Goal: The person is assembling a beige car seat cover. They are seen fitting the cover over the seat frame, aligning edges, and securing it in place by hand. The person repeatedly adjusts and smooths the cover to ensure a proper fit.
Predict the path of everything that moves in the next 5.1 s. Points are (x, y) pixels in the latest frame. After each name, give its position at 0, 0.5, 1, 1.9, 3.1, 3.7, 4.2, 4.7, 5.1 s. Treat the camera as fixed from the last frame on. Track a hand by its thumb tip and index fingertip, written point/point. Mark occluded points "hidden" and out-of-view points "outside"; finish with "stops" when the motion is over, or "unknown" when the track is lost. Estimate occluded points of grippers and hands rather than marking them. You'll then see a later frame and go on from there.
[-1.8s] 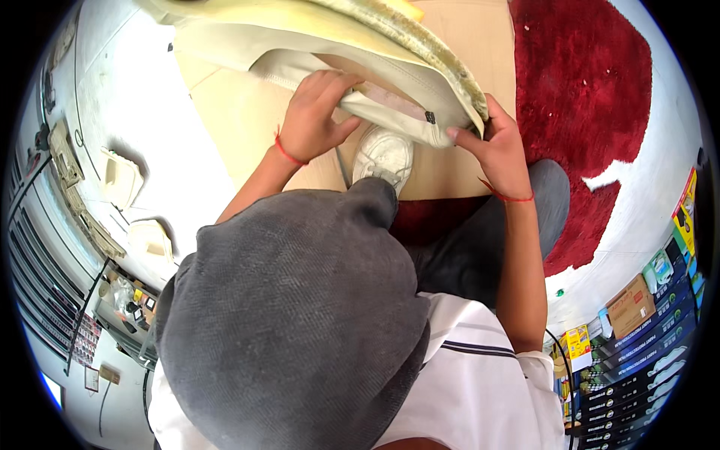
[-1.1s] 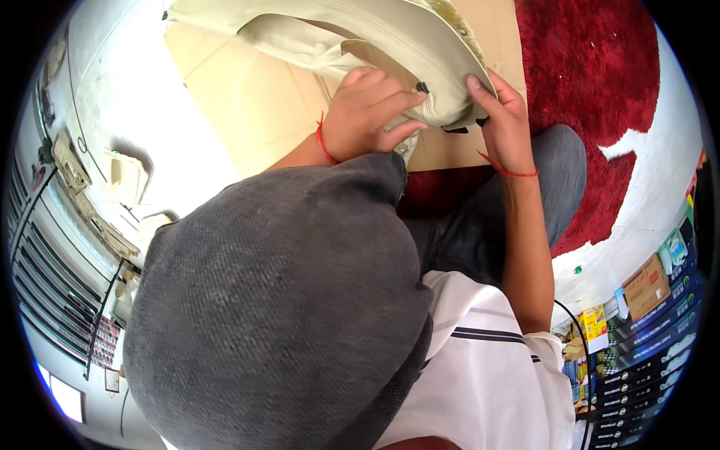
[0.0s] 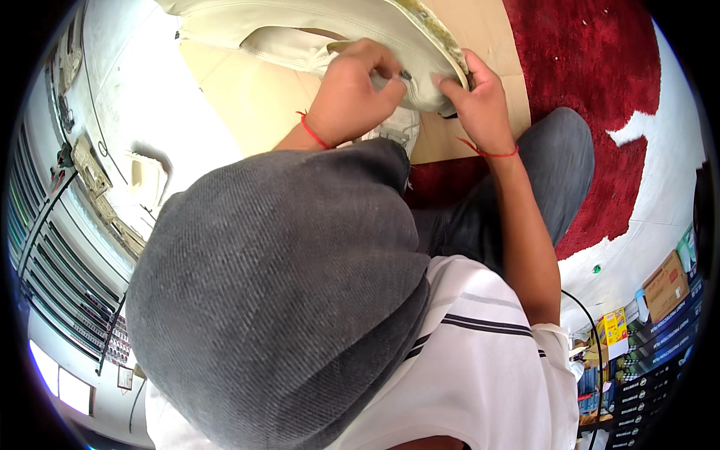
beige leather-covered car trim panel: (332, 20) (317, 39) (334, 27) (333, 27) (338, 29) (349, 25) (349, 23) (354, 2) (346, 4)
left hand: (399, 85)/(398, 80) (402, 101)/(396, 102) (400, 88)/(404, 80) (404, 83)/(396, 80) (404, 79)/(398, 75) (421, 59)/(429, 41) (447, 49)/(427, 40) (429, 37)/(418, 42) (372, 62)/(351, 19)
right hand: (433, 74)/(434, 59) (417, 91)/(414, 79) (431, 76)/(424, 61) (417, 85)/(421, 66) (421, 86)/(421, 65) (432, 37)/(440, 44) (454, 22)/(449, 24) (470, 33)/(470, 17) (435, 70)/(431, 46)

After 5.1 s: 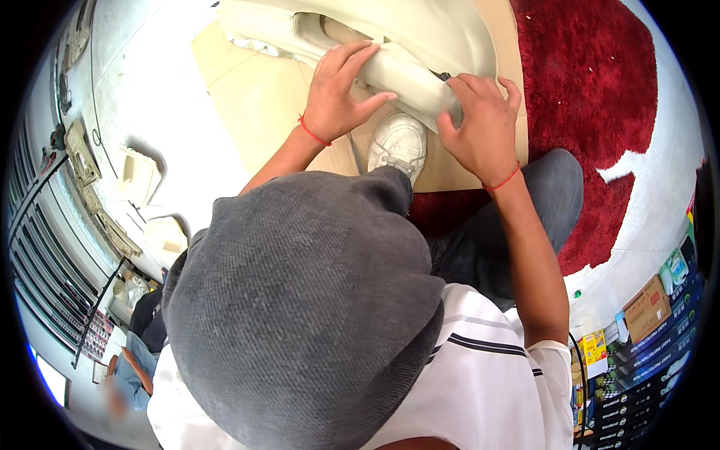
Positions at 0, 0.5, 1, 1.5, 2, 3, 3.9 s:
beige leather-covered car trim panel: (377, 32) (354, 42) (347, 41) (364, 25) (335, 26) (343, 27) (458, 35)
left hand: (392, 93)/(380, 48) (383, 128)/(372, 99) (402, 113)/(393, 84) (420, 77)/(417, 59) (419, 87)/(417, 51) outside (324, 17)/(289, 7)
right hand: (452, 110)/(452, 86) (404, 137)/(404, 114) (457, 96)/(455, 39) (478, 77)/(486, 53) (456, 41)/(465, 12) (442, 15)/(458, 3) (563, 11)/outside

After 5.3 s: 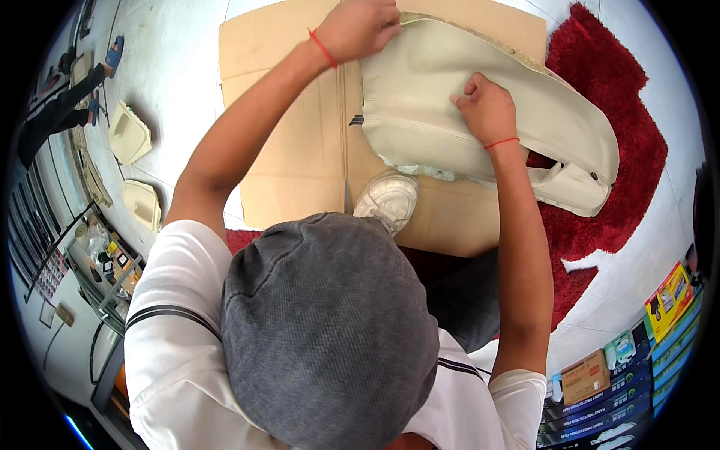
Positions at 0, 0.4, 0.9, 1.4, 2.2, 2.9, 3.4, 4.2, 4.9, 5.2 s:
beige leather-covered car trim panel: (472, 118) (475, 126) (468, 117) (462, 115) (467, 113) (471, 111) (477, 105) (481, 98) (479, 98) (477, 102)
left hand: (395, 34)/(382, 27) (408, 119)/(406, 114) (383, 37)/(368, 35) (368, 64)/(360, 56) (389, 60)/(374, 55) (393, 25)/(388, 27) (381, 38)/(376, 35) (415, 44)/(405, 19) (403, 44)/(395, 40) (408, 40)/(394, 37)
right hand: (456, 97)/(470, 94) (455, 100)/(469, 96) (501, 100)/(487, 86) (480, 113)/(457, 88) (484, 104)/(470, 78) (461, 108)/(439, 82) (445, 90)/(418, 70) (449, 20)/(452, 5) (439, 20)/(436, 7) (429, 17)/(439, 5)

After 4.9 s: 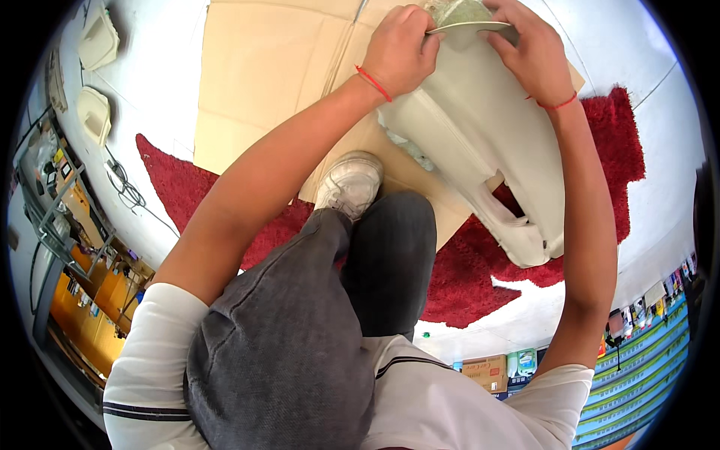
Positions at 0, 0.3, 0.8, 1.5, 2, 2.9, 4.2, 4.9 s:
left hand: (432, 35)/(426, 28) (438, 32)/(424, 23) (431, 32)/(416, 32) (435, 35)/(414, 37) (437, 23)/(421, 24) (413, 29)/(409, 31) (429, 33)/(414, 34) (454, 28)/(439, 8)
right hand: (486, 34)/(492, 20) (476, 22)/(492, 17) (468, 17)/(493, 20) (475, 18)/(488, 12) (476, 14)/(486, 8) (483, 16)/(495, 11) (468, 1)/outside (498, 34)/(505, 30)

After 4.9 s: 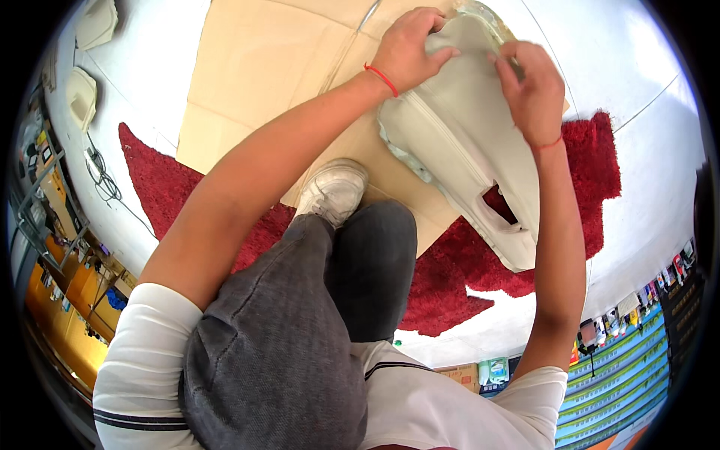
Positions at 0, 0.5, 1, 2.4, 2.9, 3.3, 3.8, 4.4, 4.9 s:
beige leather-covered car trim panel: (470, 133) (472, 132) (476, 137) (484, 138) (484, 140) (478, 147) (488, 155) (469, 158) (498, 196)
left hand: (456, 47)/(445, 27) (447, 30)/(441, 20) (482, 55)/(467, 10) (454, 42)/(444, 37) (450, 39)/(446, 27) (463, 49)/(461, 49) (492, 54)/(493, 38) (478, 71)/(489, 43) (517, 110)/(491, 42)
right hand: (498, 58)/(506, 55) (483, 72)/(512, 38) (490, 36)/(517, 50) (467, 16)/(470, 9) (464, 19)/(469, 14) (497, 46)/(495, 37) (498, 36)/(505, 32) (515, 89)/(523, 93) (623, 145)/(624, 143)

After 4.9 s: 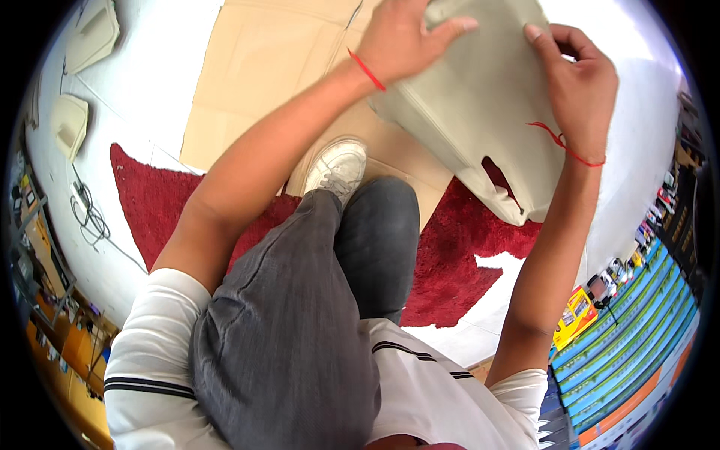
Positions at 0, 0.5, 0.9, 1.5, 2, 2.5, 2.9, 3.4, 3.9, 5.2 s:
beige leather-covered car trim panel: (481, 96) (652, 309) (555, 426) (529, 378) (540, 351) (542, 324) (555, 321) (549, 321) (545, 330) (551, 352)
right hand: (536, 28)/(542, 36) (671, 339)/(671, 324) (604, 421)/(615, 439) (590, 379)/(603, 368) (601, 371)/(617, 359) (614, 339)/(631, 320) (627, 343)/(627, 320) (639, 320)/(629, 305) (619, 322)/(597, 318) (609, 373)/(601, 358)

